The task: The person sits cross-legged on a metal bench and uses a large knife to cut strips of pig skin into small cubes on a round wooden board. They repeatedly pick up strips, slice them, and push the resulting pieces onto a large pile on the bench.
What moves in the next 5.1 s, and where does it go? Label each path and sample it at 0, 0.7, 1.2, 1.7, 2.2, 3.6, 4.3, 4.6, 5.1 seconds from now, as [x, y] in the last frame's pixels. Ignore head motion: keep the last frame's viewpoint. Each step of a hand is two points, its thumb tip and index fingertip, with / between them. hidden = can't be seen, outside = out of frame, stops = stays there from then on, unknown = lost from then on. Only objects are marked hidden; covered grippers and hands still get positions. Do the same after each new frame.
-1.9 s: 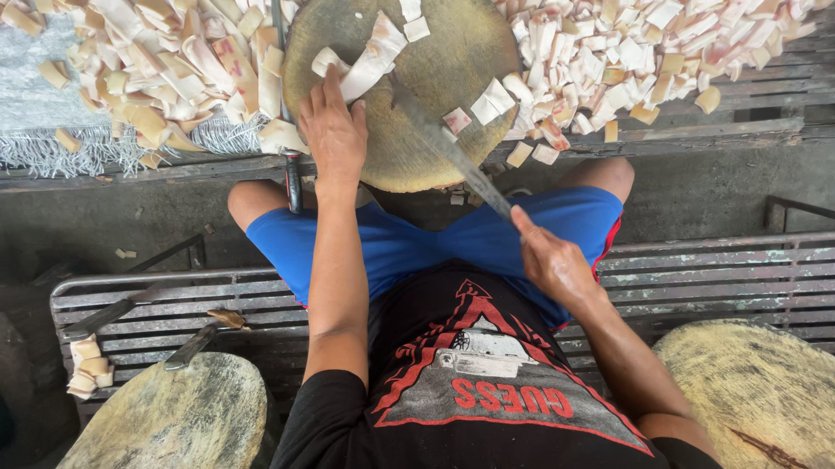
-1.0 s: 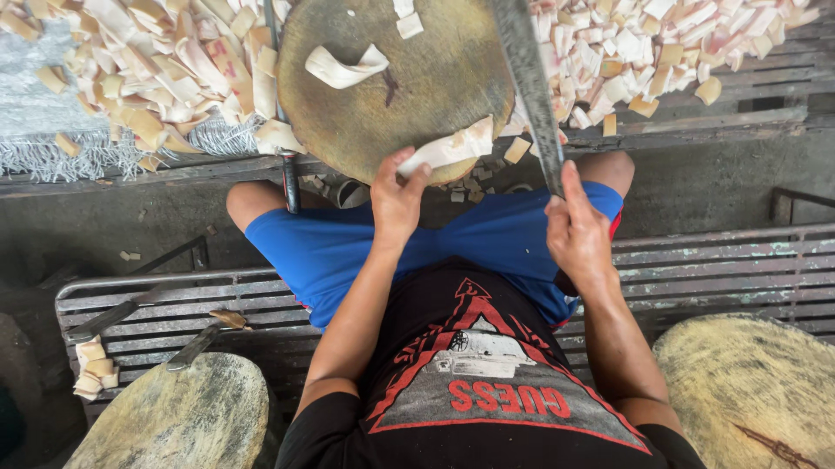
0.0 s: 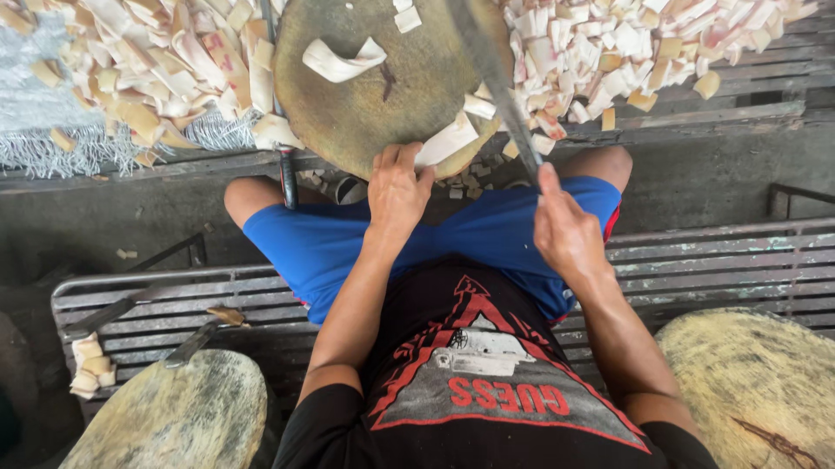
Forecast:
large knife: [504, 102] [567, 108] [516, 108] [497, 117] [479, 128] [497, 112] [548, 107] [488, 117] [492, 118]
pale pig skin strip: [445, 142] [462, 129] [458, 126] [447, 134] [447, 141] hidden hidden hidden hidden
curled pig skin strip: [342, 66] [342, 66] [342, 66] [342, 66] [342, 66] [462, 114] [439, 129] [437, 133] [431, 137]
left hand: [430, 171]/[418, 145] [453, 153]/[438, 121] [452, 149]/[439, 126] [445, 151]/[436, 135] [373, 127]/[374, 88] [438, 143]/[439, 110] [427, 156]/[420, 133] [428, 154]/[422, 135] [429, 157]/[419, 140]
right hand: [545, 205]/[549, 169] [578, 207]/[602, 176] [551, 213]/[561, 179] [540, 221]/[546, 186] [527, 226]/[529, 187] [544, 203]/[538, 164] [560, 197]/[573, 161] [537, 207]/[535, 169] [535, 210]/[539, 171]

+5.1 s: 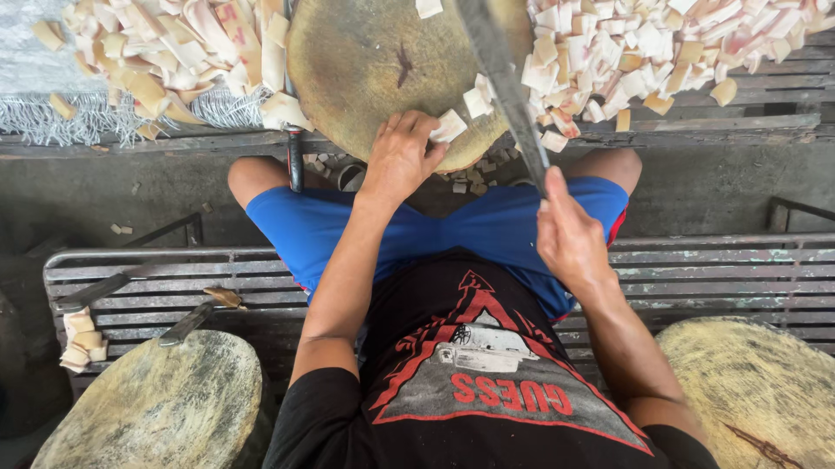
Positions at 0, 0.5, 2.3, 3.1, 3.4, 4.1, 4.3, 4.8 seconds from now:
large knife: [515, 111] [491, 119] [442, 49] [442, 49] [442, 49] [442, 49] [442, 49] [486, 52]
honing steel with red and black handle: [290, 89] [290, 89] [290, 89] [290, 89] hidden hidden hidden [205, 96]
bunch of pig skin strips: hidden hidden outside outside outside [301, 26] [343, 29] [343, 29]
left hand: [442, 148]/[434, 129] [426, 149]/[413, 136] outside unknown
right hand: [547, 209]/[555, 169] [533, 221]/[536, 181] outside unknown

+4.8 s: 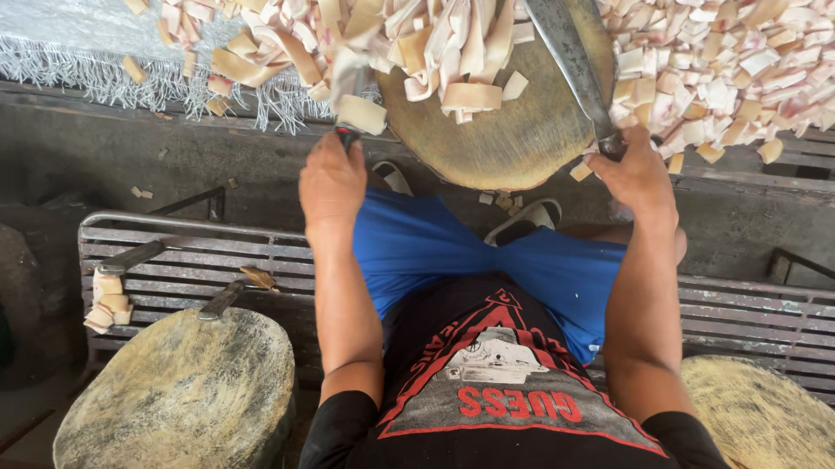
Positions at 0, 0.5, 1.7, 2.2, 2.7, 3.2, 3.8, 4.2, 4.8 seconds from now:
large knife: [584, 85] [617, 87] [793, 106] [475, 128] [825, 140] [756, 112] [732, 135] [588, 112] [535, 68]
honing steel with red and black handle: [344, 91] [323, 108] [625, 149] [607, 118] [685, 172] [646, 153] [555, 122] [605, 98] outside
left hand: [359, 146]/[341, 152] [282, 194]/[255, 196] [514, 220]/[512, 205] [502, 205]/[496, 204] [558, 220]/[559, 202] [542, 209]/[540, 192] [468, 211]/[464, 207] [534, 161]/[529, 152] [377, 25]/[362, 34]
right hand: [593, 159]/[626, 137] [611, 149]/[635, 141] [664, 189]/[678, 178] [579, 202]/[596, 191] [693, 184]/[715, 173] [625, 198]/[633, 204] [698, 207]/[706, 205] [553, 222]/[563, 220] [514, 159]/[518, 139]

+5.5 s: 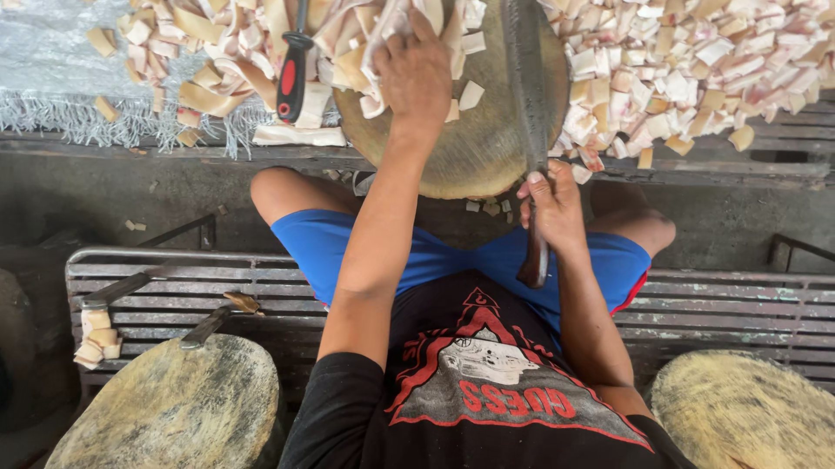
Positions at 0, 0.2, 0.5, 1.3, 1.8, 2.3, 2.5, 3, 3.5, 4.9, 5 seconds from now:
large knife: [531, 124] [532, 124] [514, 153] [595, 139] [590, 132] [610, 136] [569, 135] [543, 137] [535, 142] [608, 130] [638, 133]
flat white pig skin strip: [385, 39] [373, 37] [353, 25] [511, 143] [512, 140] [520, 141] [523, 137] [518, 137] [511, 141] hidden hidden
tan pig skin strip: [427, 112] [427, 112] [427, 112] [427, 112] [427, 112] [427, 112] [427, 112] [427, 112] [427, 112] [532, 117] [532, 121]
left hand: [437, 51]/[408, 15] [418, 26]/[408, 15] outside [491, 145]/[496, 133] [484, 140]/[484, 128] [491, 141]/[489, 129] [491, 139]/[489, 131] [496, 135]/[499, 132] [496, 130]/[498, 127] [506, 143]/[526, 125] [511, 146]/[526, 131]
right hand: [533, 178]/[536, 169] [543, 190]/[544, 180] [549, 238]/[555, 195] [597, 213]/[622, 177] [600, 224]/[615, 186] [612, 223]/[631, 188] [588, 217]/[602, 185] [577, 231]/[580, 193] [573, 234]/[577, 195] [608, 214]/[631, 176] [625, 215]/[658, 185]

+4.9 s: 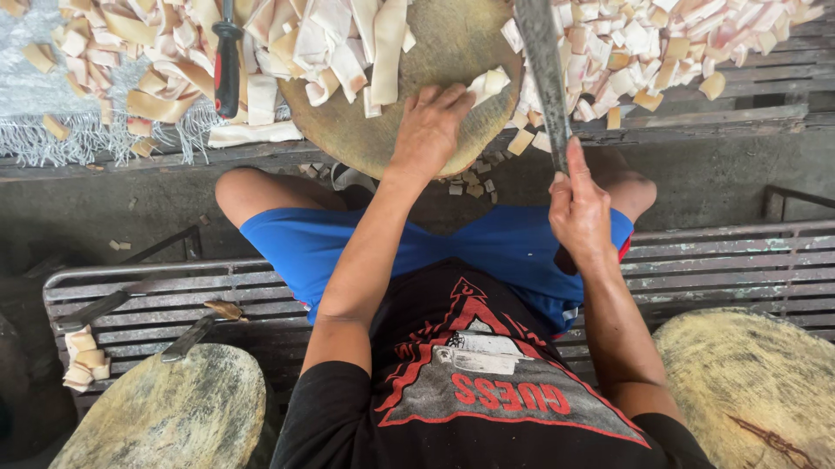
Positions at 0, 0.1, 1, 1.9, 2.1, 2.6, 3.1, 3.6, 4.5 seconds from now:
large knife: [549, 91] [577, 90] [510, 103] [498, 104] [482, 124] [490, 143] [546, 82] [542, 96] [592, 88]
tan pig skin strip: [480, 89] [480, 92] [457, 116] [457, 113] [456, 114] hidden hidden hidden hidden
long pig skin strip: [388, 50] [388, 50] [388, 50] [388, 50] [386, 42] [378, 35] [466, 82] [470, 77] [472, 100]
left hand: [452, 118]/[469, 97] [456, 120]/[469, 103] [436, 139]/[435, 115] [444, 122]/[443, 112] [412, 104]/[405, 82] [370, 69]/[367, 56] [446, 130]/[460, 105] [481, 134]/[469, 89] [431, 147]/[425, 105]
right hand: [561, 179]/[578, 137] [576, 178]/[601, 142] [543, 194]/[545, 154] [537, 208]/[539, 167] [529, 213]/[532, 174] [539, 224]/[538, 187] [570, 167]/[576, 125] [565, 185]/[572, 142] [580, 180]/[603, 146]

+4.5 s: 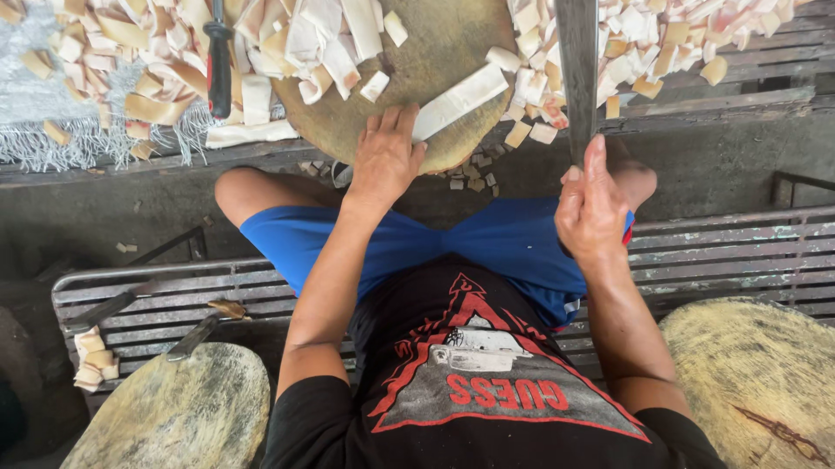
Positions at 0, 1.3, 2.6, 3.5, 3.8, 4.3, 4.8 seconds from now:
large knife: [581, 85] [529, 92] [531, 116] [460, 145] [529, 70] [543, 78] [517, 107]
long pig skin strip: [457, 103] [471, 73] [445, 103] hidden hidden hidden hidden
pinkish pig skin strip: hidden hidden hidden [309, 35] [318, 29] [321, 13] [317, 11]
left hand: [422, 149]/[414, 107] [438, 108]/[443, 93] [403, 136]/[417, 120] [344, 73]/[330, 44] [368, 46]/[320, 13] [370, 38]/[355, 22] [356, 58]/[341, 46]
right hand: [572, 178]/[593, 143] [549, 178]/[558, 142] [541, 204]/[556, 173] [521, 233]/[518, 196] [558, 153]/[562, 115] [563, 150]/[570, 109] [533, 176]/[540, 132]

